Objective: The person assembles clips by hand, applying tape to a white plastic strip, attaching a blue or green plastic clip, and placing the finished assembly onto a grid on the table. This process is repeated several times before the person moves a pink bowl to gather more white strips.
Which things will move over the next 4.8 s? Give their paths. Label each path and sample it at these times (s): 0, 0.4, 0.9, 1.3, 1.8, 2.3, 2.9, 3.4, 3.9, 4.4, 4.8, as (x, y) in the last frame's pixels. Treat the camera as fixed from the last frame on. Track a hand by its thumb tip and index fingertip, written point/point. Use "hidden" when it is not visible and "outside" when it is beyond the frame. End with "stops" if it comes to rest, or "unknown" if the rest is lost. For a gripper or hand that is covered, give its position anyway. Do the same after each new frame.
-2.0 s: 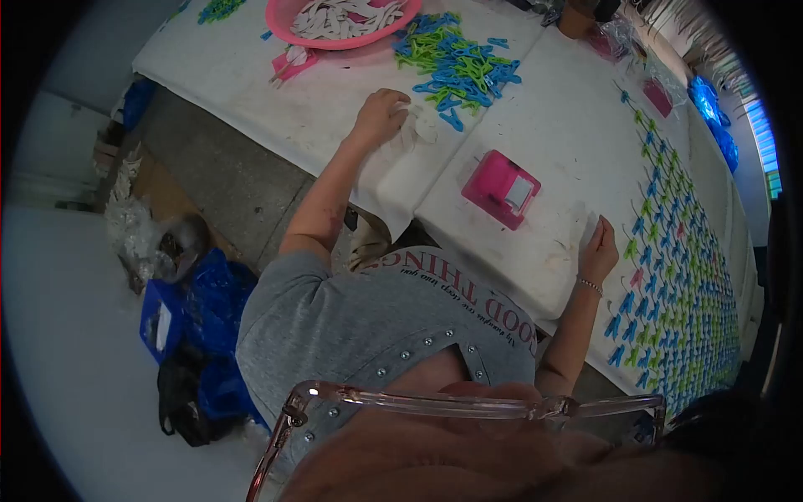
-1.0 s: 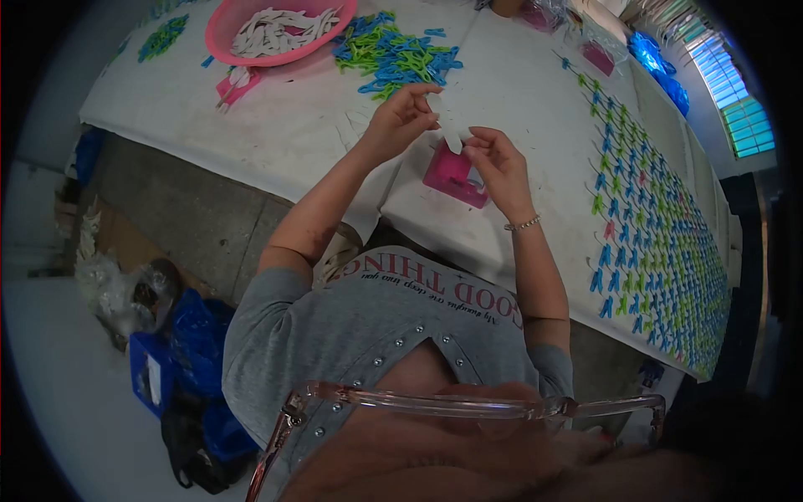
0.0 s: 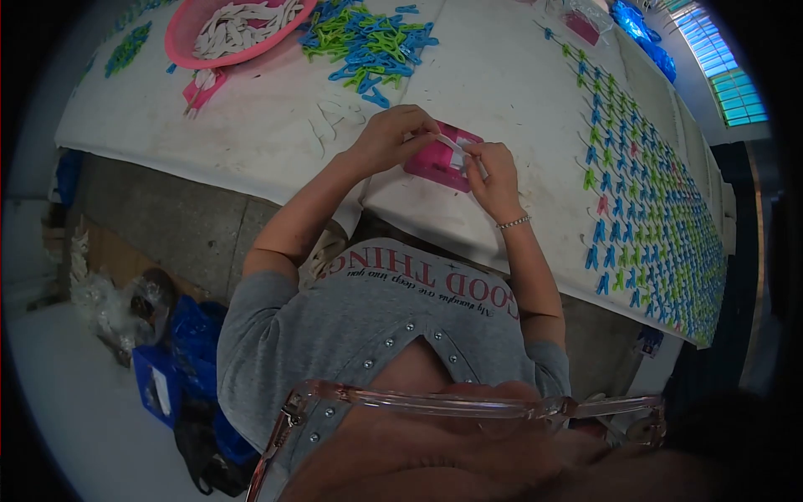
white plastic strip: (452, 144) (488, 154) (484, 132) (461, 146) (486, 159) (376, 88) (370, 102) (400, 101) (442, 122) (453, 136) (459, 138)
blue plastic clip: hidden hidden hidden hidden hidden hidden (404, 61) (475, 107) (483, 149) (472, 150) (478, 153)
left hand: (433, 138)/(433, 134) (462, 154)/(460, 149) (464, 152)/(466, 136) (442, 149)/(449, 131) (467, 163)/(474, 149) (382, 104)/(370, 91) (375, 115)/(360, 98) (397, 127)/(391, 104) (435, 149)/(432, 117) (439, 160)/(440, 127) (445, 160)/(443, 132)
right hand: (471, 160)/(468, 150) (505, 165)/(505, 151) (475, 155)/(484, 133) (471, 161)/(472, 140) (506, 172)/(506, 153) (446, 96)/(447, 85) (405, 65)/(408, 61) (485, 116)/(489, 96) (490, 165)/(504, 151) (477, 167)/(493, 148) (485, 167)/(495, 160)

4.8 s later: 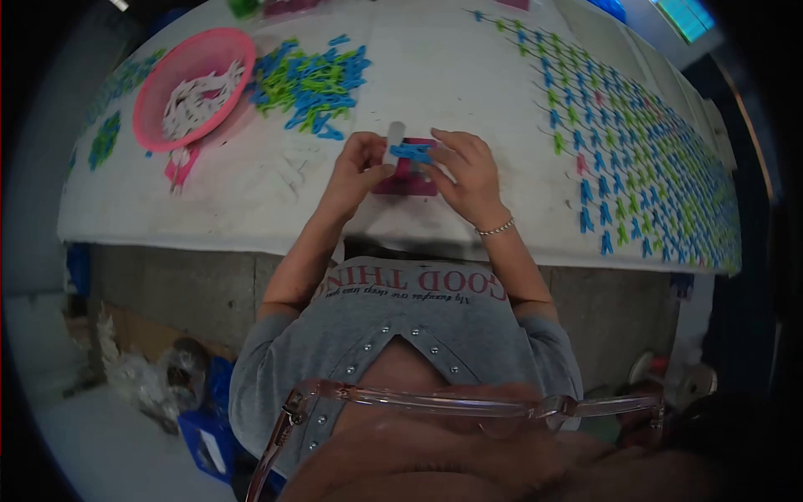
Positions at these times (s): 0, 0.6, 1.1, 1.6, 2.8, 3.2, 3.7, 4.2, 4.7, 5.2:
white plastic strip: (393, 144) (544, 160) stops
blue plastic clip: (412, 152) (559, 167) stops
white plastic strip: hidden hidden hidden hidden (370, 159) (403, 135) (398, 151) (433, 149) (426, 143) (416, 156)
left hand: (393, 168)/(384, 143) (343, 162)/(327, 146) (336, 165)/(321, 148) (278, 163)/(275, 156) (362, 157)/(354, 131) (379, 133)/(381, 124) (373, 152)/(376, 146) (410, 158)/(404, 155) (411, 158)/(408, 144) (395, 162)/(395, 147)
right hand: (429, 162)/(434, 152) (562, 177)/(570, 181) (563, 175)/(570, 183) (565, 167)/(583, 169) (385, 179)/(381, 174) (425, 145)/(424, 137) (418, 157)/(415, 149) (451, 149)/(446, 140) (422, 157)/(423, 134) (433, 166)/(427, 147)

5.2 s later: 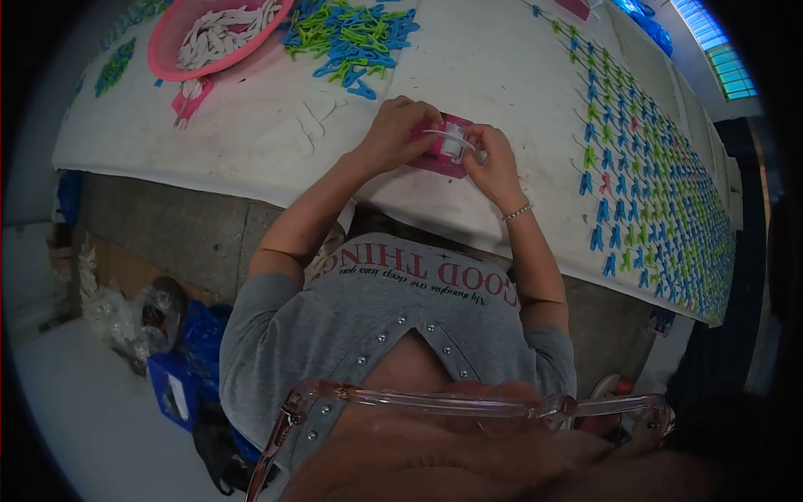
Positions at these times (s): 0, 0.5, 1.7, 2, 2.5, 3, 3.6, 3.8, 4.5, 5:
white plastic strip: (455, 138) (483, 142) (386, 106) (432, 128) (446, 134) (551, 192) (576, 201) (576, 201) (569, 200) (569, 200)
blue plastic clip: hidden hidden (446, 79) (473, 145) (461, 148) (562, 206) (583, 216) stops
left hand: (433, 139)/(438, 124) (465, 146)/(468, 131) (383, 137)/(377, 114) (425, 151)/(420, 121) (436, 157)/(431, 126) (390, 113)/(383, 98) (389, 120)/(383, 106) (388, 121)/(382, 106) (291, 113)/(285, 104) (312, 155)/(297, 120)
right hand: (469, 151)/(468, 131) (503, 152)/(501, 131) (457, 84)/(460, 66) (484, 162)/(491, 142) (470, 165)/(476, 144) (568, 218)/(558, 218) (588, 227)/(579, 224) (587, 226)/(578, 223) (469, 195)/(469, 202) (442, 203)/(446, 205)

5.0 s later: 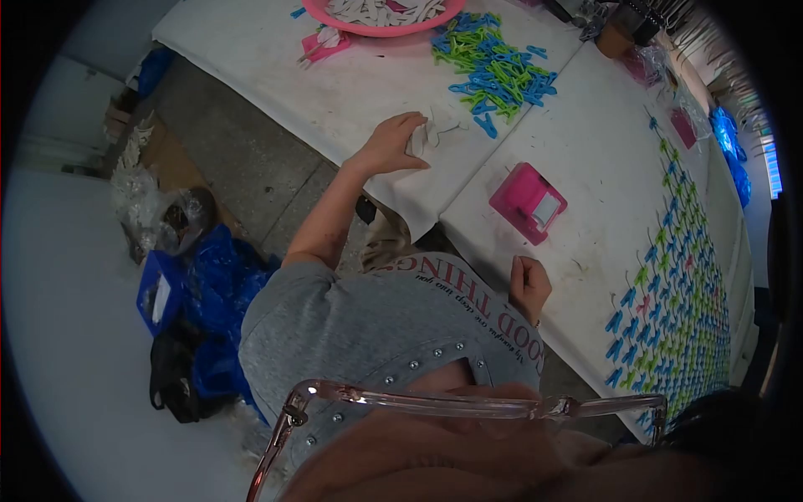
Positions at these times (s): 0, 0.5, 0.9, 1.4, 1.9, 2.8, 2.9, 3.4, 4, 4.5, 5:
white plastic strip: (418, 141) (417, 134) (411, 109) (524, 194) (551, 205) (574, 218) (575, 216) (562, 206) (558, 218) (552, 171) (466, 168)
blue plastic clip: (486, 125) (486, 125) (486, 125) (486, 125) (486, 125) (486, 125) (486, 125) (486, 125) (486, 125) (486, 125) (519, 148)
left hand: (423, 160)/(424, 121) (418, 148)/(418, 120) (392, 112)/(394, 97) (521, 179)/(531, 166) (545, 195)/(550, 190) (554, 212)/(553, 208) (555, 213)/(554, 208) (552, 206)/(567, 194) (541, 209)/(551, 199) (528, 183)/(530, 164) (462, 188)/(460, 166)
right hand: (516, 260)/(518, 263) (513, 261)/(516, 264) (516, 263)/(516, 266) (529, 216)/(532, 205) (559, 214)/(562, 207) (585, 224)/(593, 212) (583, 217)/(595, 204) (552, 210)/(563, 194) (569, 235)/(578, 216) (577, 198)/(582, 174) (500, 139)/(490, 126)

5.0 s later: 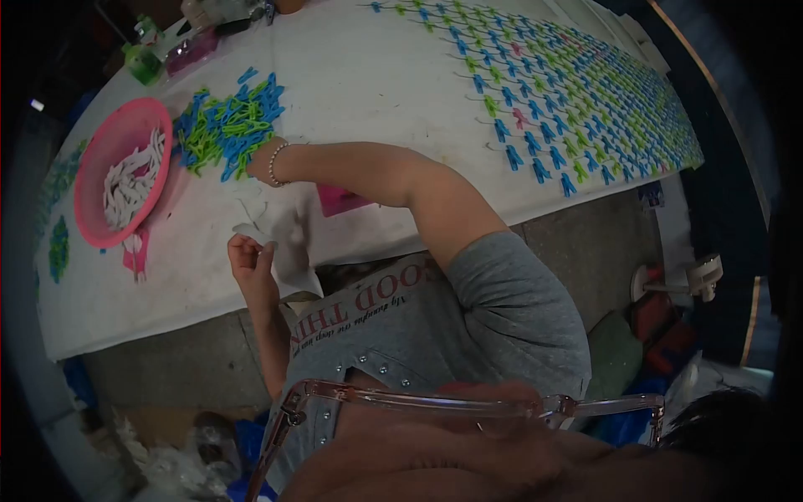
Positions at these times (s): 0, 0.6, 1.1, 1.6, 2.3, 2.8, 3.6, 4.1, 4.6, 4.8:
white plastic strip: (252, 232) (283, 197) (309, 193) (327, 182) (507, 184) (504, 180) (488, 188) stops
blue plastic clip: (266, 172) (311, 154) (335, 198) (347, 184) (520, 196) (516, 192) stops
white plastic strip: (246, 215) (246, 215) (246, 215) (246, 215) hidden hidden (239, 227) (241, 212) (308, 171) (326, 166)
left hand: (271, 243)/(252, 234) (288, 215)/(272, 197) (312, 215)/(298, 193) (324, 213)/(306, 180) (279, 186)/(274, 169) (269, 197)/(263, 183) (232, 251)/(224, 250) (221, 235)/(215, 239) (260, 187)/(262, 183) (281, 166)/(283, 165)
right hand: (273, 172)/(261, 172) (330, 159)/(316, 127) (355, 207)/(348, 185) (367, 191)/(363, 171) (531, 205)/(528, 211) (527, 199)/(523, 207) (389, 175)/(389, 170) (341, 192)/(341, 188) (314, 174)/(304, 174) (337, 174)/(331, 169)

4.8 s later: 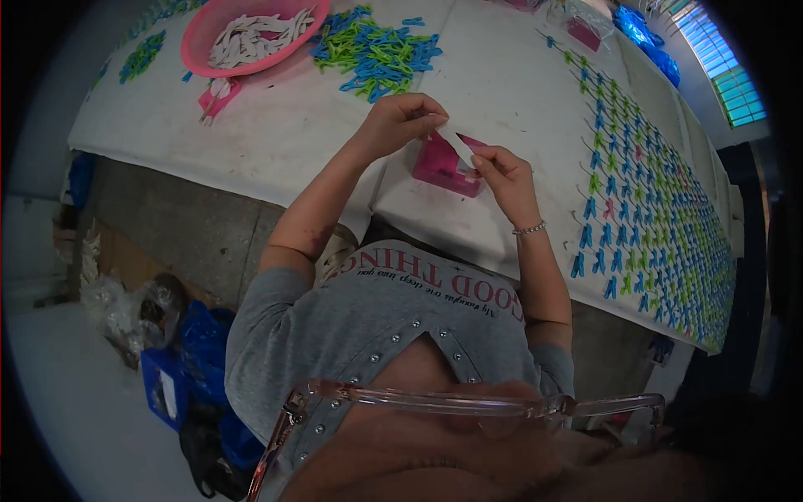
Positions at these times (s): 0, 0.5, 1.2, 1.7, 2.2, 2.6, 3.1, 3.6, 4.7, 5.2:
white plastic strip: (455, 143) (465, 147) (487, 160) (480, 145) (465, 157) (490, 166) (413, 94) (411, 96) (459, 127) (532, 70)
blue plastic clip: hidden hidden hidden hidden hidden hidden hidden (439, 63) (480, 136) (544, 73)
left hand: (441, 121)/(441, 121) (462, 131)/(463, 126) (459, 161)/(459, 157) (464, 160)/(463, 149) (446, 153)/(452, 137) (468, 167)/(474, 153) (416, 114)/(404, 98) (415, 119)/(401, 99) (452, 146)/(452, 112) (443, 96)/(435, 81)
right hand: (475, 159)/(470, 152) (476, 160)/(477, 145) (505, 169)/(503, 156) (475, 159)/(486, 137) (480, 171)/(480, 151) (510, 175)/(508, 153) (470, 107)/(470, 94) (442, 74)/(448, 68) (489, 150)/(501, 135) (547, 80)/(539, 85)

